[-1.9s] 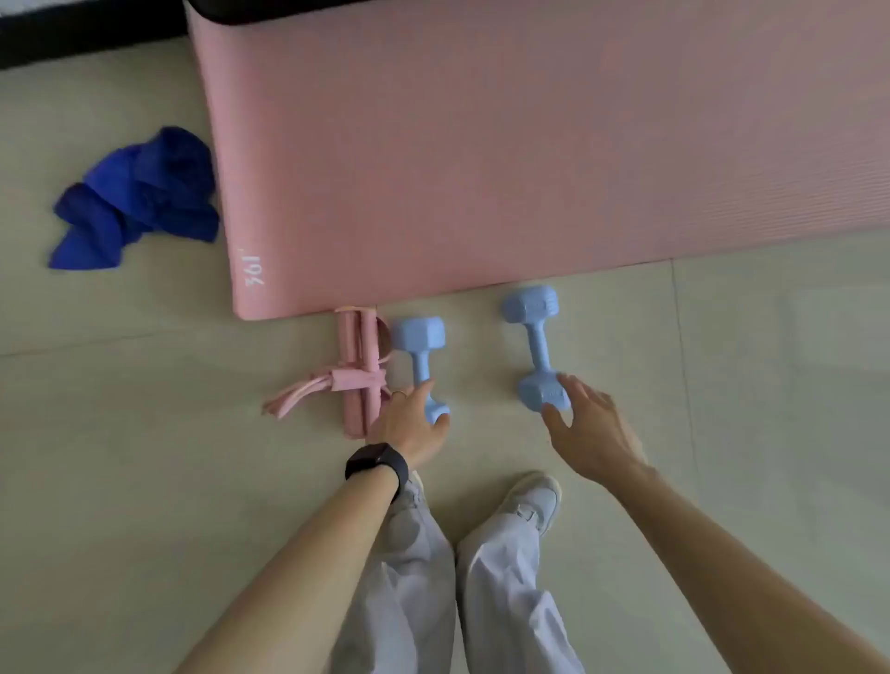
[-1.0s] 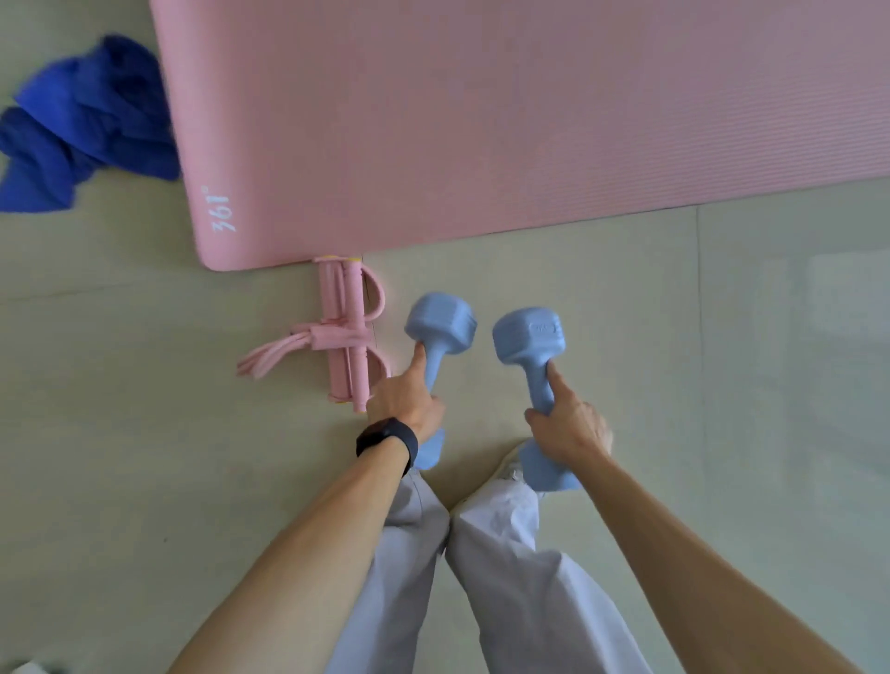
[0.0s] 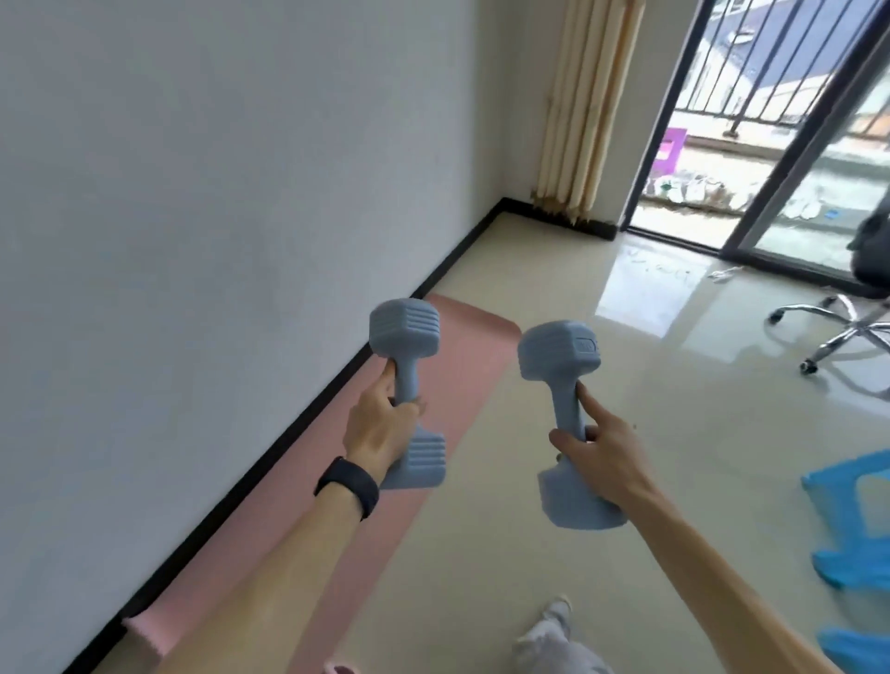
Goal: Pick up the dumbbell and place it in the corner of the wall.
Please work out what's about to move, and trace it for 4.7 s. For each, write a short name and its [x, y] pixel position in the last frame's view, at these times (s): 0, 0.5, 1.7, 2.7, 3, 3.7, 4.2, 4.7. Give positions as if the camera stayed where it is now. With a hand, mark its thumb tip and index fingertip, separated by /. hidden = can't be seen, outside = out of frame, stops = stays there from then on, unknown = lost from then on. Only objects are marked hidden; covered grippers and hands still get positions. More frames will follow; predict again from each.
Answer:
light blue dumbbell: [406, 391] [563, 194] [616, 81] [587, 207] [578, 238] [582, 239] [593, 207] [593, 207]
light blue dumbbell: [567, 420] [710, 210] [696, 91] [613, 215] [601, 246] [599, 243] [607, 208] [607, 208]
left hand: [423, 396]/[414, 360] [577, 198]/[580, 161] [622, 81]/[627, 66] [590, 208]/[589, 209] [580, 239]/[577, 237] [584, 240]/[580, 234] [596, 200]/[595, 199] [608, 93]/[604, 89]
right hand: [558, 433]/[565, 376] [698, 210]/[726, 164] [689, 88]/[703, 71] [610, 213]/[613, 216] [598, 246]/[604, 244] [595, 242]/[605, 240] [617, 193]/[615, 195] [640, 76]/[638, 76]

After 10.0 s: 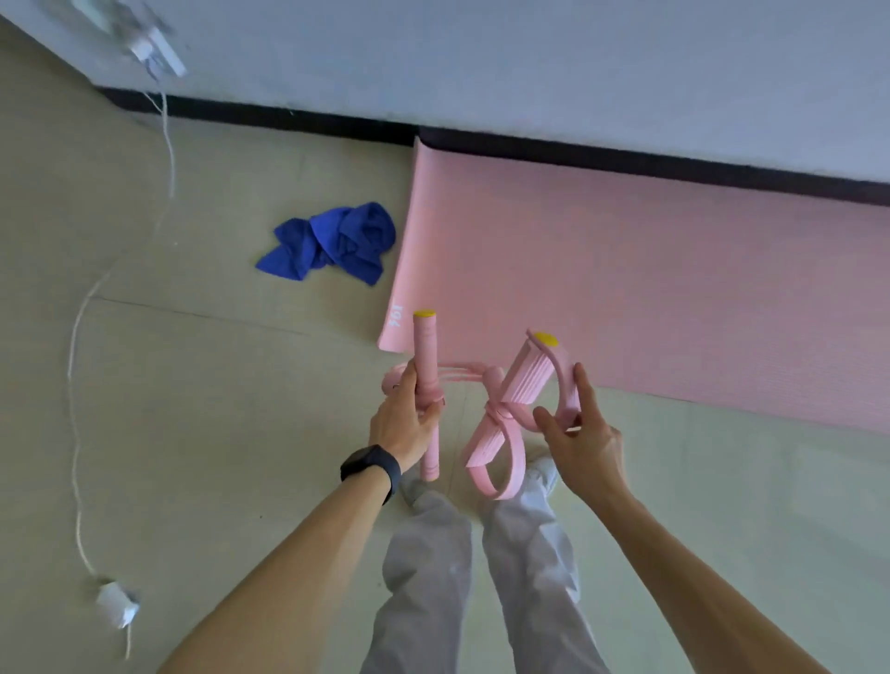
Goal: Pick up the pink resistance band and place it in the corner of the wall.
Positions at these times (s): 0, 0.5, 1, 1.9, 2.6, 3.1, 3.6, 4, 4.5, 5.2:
pink pedal resistance band: [476, 400] outside hidden hidden hidden hidden outside outside outside outside
left hand: [441, 399]/[428, 364] outside unknown
right hand: [540, 409]/[581, 365] outside unknown

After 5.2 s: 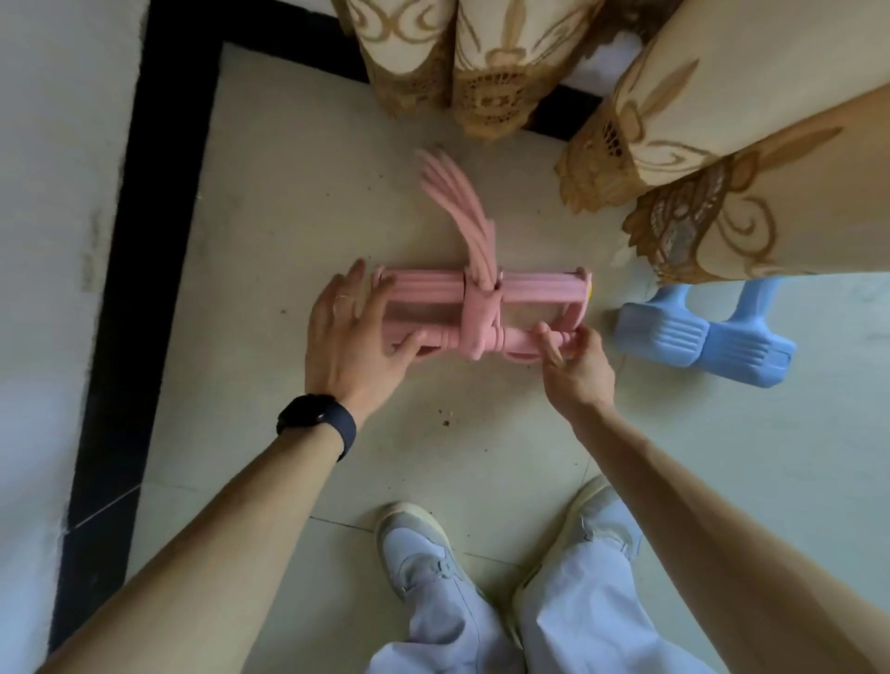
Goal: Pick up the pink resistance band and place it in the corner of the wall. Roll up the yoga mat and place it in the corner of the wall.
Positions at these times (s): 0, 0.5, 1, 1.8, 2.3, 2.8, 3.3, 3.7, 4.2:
pink pedal resistance band: [481, 306] [499, 280] [527, 244] [549, 275] [549, 275] hidden hidden hidden hidden
left hand: [418, 335]/[393, 281] [427, 283]/[408, 271] [438, 236]/[384, 223] unknown
right hand: [541, 323]/[560, 330] [554, 308]/[569, 309] [566, 287]/[576, 295] unknown

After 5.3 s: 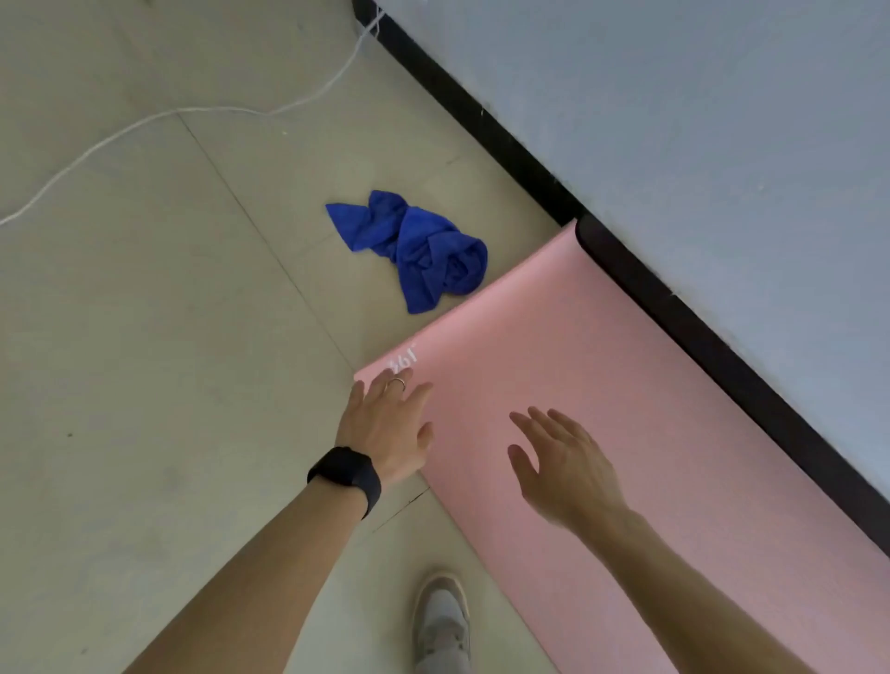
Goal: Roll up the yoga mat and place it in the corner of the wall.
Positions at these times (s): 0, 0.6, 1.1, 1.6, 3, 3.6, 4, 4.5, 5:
pink yoga mat: [640, 472] [526, 403] [499, 378] [526, 396] [596, 489] [635, 544] [683, 591] [717, 625] outside
left hand: [427, 419]/[428, 375] [446, 309]/[442, 288] [453, 345]/[455, 322] [473, 336]/[477, 317] [536, 445]/[539, 409] [583, 522]/[584, 477] [632, 583]/[630, 523] [669, 627]/[686, 574] [713, 629]/[754, 620]
right hand: [513, 440]/[513, 401] [479, 329]/[488, 300] [475, 289]/[502, 306] [495, 317]/[533, 308] [548, 389]/[545, 366] [601, 452]/[597, 424] [663, 497]/[675, 491] [708, 568]/[703, 545] [789, 620]/[801, 586]

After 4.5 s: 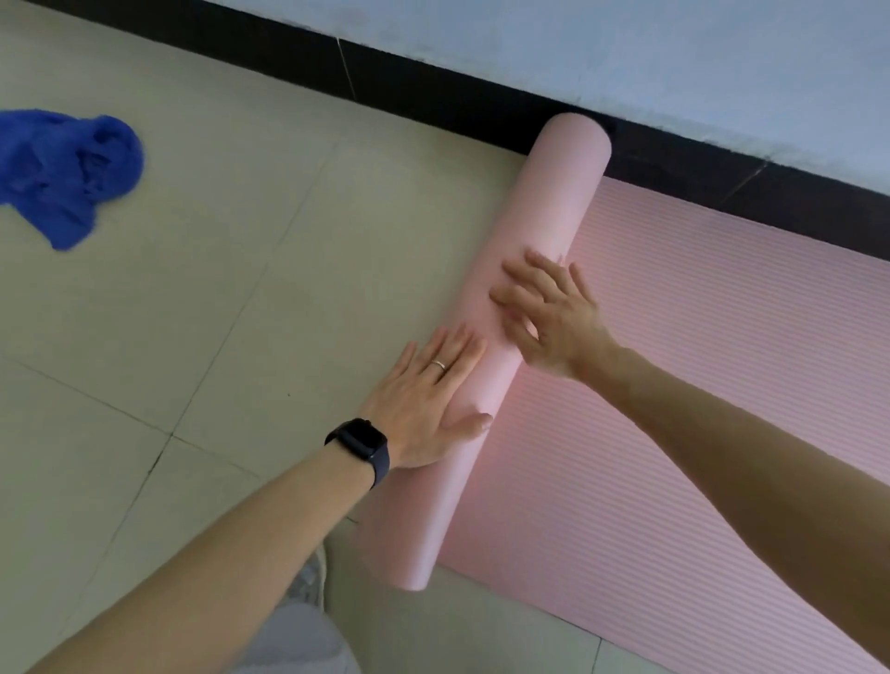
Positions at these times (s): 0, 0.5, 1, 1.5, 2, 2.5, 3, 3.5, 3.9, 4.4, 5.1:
pink yoga mat: [542, 375] [618, 396] [781, 438] [851, 501] outside [889, 538] [853, 536] outside outside outside outside
left hand: [485, 412]/[479, 338] [535, 381]/[577, 342] [727, 447]/[688, 422] [693, 504]/[774, 483] [707, 513]/[796, 506] [709, 504]/[874, 534] [708, 544]/[797, 538] [872, 560]/outside outside outside outside
right hand: [505, 317]/[498, 299] [613, 316]/[609, 271] [540, 500]/[655, 514] [663, 574]/[753, 528] [660, 582]/[800, 578] [755, 616]/[861, 612] [688, 630]/[817, 609] [862, 661]/outside outside outside outside

